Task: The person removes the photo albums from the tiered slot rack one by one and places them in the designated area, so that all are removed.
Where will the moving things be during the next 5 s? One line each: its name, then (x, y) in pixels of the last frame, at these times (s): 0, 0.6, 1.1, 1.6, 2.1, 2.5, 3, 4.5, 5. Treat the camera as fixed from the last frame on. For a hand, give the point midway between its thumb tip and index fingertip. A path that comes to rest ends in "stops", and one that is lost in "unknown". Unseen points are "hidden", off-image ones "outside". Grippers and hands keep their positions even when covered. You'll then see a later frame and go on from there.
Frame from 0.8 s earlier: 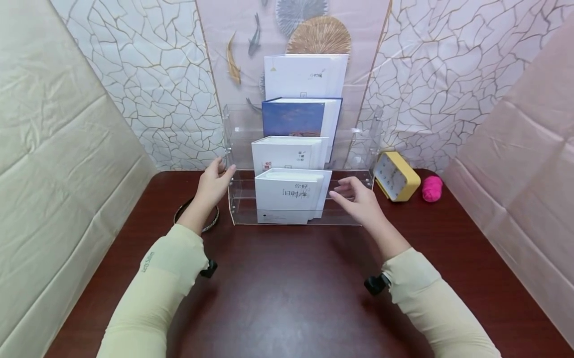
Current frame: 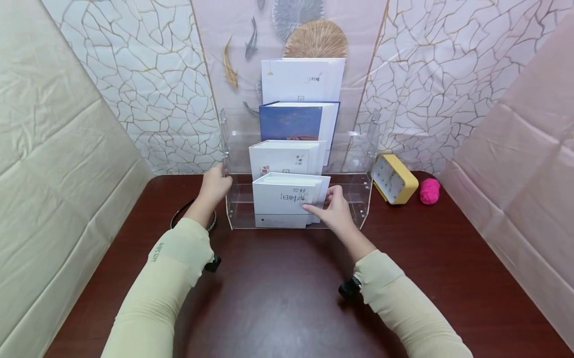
white photo album with black Chinese lettering: (288, 202) (286, 201) (281, 200) (280, 201) (278, 199) (282, 195) (284, 192) (296, 183) (305, 180)
right hand: (320, 199) (315, 199) (309, 194) (308, 194) (308, 194) (313, 190) (315, 187) (329, 179) (339, 176)

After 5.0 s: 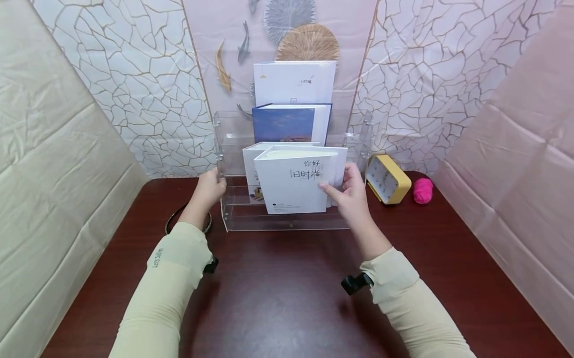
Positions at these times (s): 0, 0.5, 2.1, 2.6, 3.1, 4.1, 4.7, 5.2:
white photo album with black Chinese lettering: (298, 181) (322, 185) (424, 236) (422, 234) (420, 232) hidden (420, 233) (420, 233)
right hand: (332, 176) (356, 182) (456, 254) (452, 254) (449, 251) unknown

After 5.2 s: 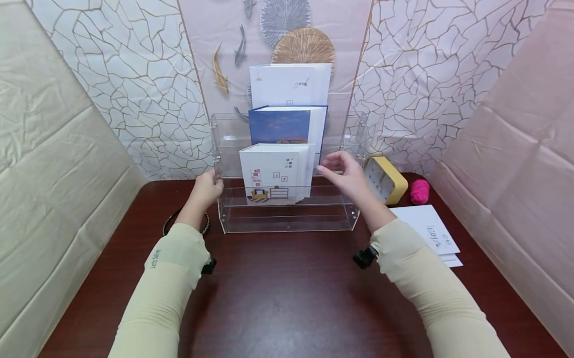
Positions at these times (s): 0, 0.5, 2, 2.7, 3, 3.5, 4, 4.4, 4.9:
white photo album with yellow armchair illustration: (276, 175) (277, 175) (272, 173) (270, 172) (272, 168) (275, 164) (279, 160) (281, 158) (286, 155)
right hand: (329, 163) (312, 166) (300, 168) (298, 165) (300, 159) (304, 154) (307, 151) (311, 149) (316, 148)

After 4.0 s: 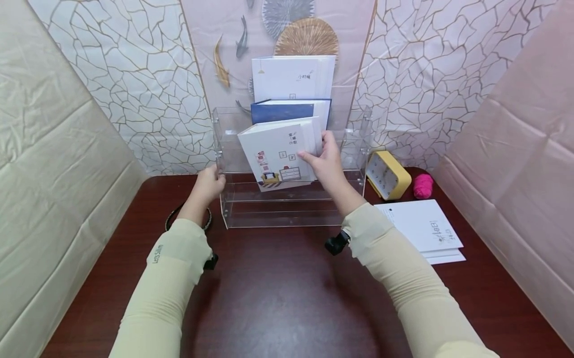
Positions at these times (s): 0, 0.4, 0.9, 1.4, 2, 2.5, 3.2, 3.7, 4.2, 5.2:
white photo album with yellow armchair illustration: (282, 155) (284, 153) (289, 150) (301, 145) (332, 150) (365, 157) (409, 198) hidden hidden (446, 288)
right hand: (311, 146) (315, 144) (319, 143) (332, 138) (361, 146) (394, 155) (443, 202) unknown

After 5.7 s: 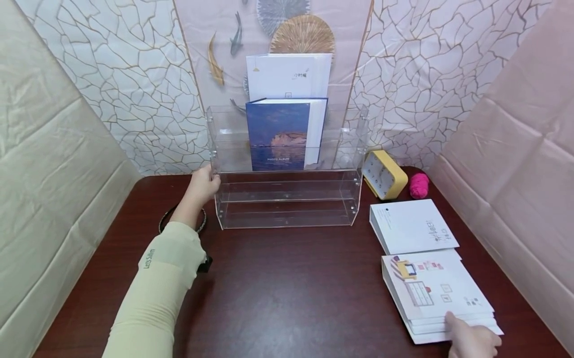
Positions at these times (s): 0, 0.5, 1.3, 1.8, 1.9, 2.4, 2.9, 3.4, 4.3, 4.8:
white photo album with yellow armchair illustration: (439, 290) (437, 292) (457, 287) stops
right hand: (471, 323) (466, 325) (405, 228) (362, 155) (356, 143) (331, 129) (328, 123) (321, 127) (314, 128) (311, 128)

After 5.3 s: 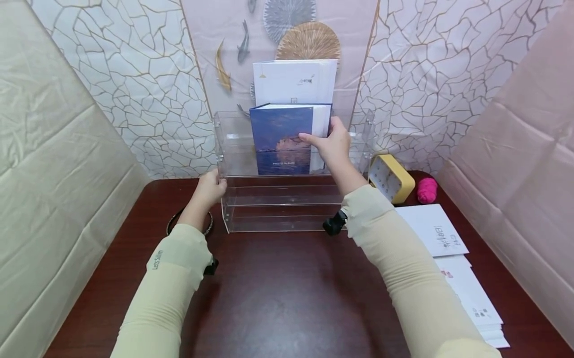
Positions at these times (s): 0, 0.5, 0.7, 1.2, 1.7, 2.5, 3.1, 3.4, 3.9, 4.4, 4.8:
blue photo album with seascape cover: (290, 140) (282, 134) (281, 132) (286, 125) (294, 120) (301, 113) (310, 109) (323, 107) (336, 125) (336, 171) (331, 225)
right hand: (316, 130) (310, 119) (309, 117) (313, 110) (321, 105) (330, 101) (341, 96) (354, 96) (367, 115) (368, 158) (360, 202)

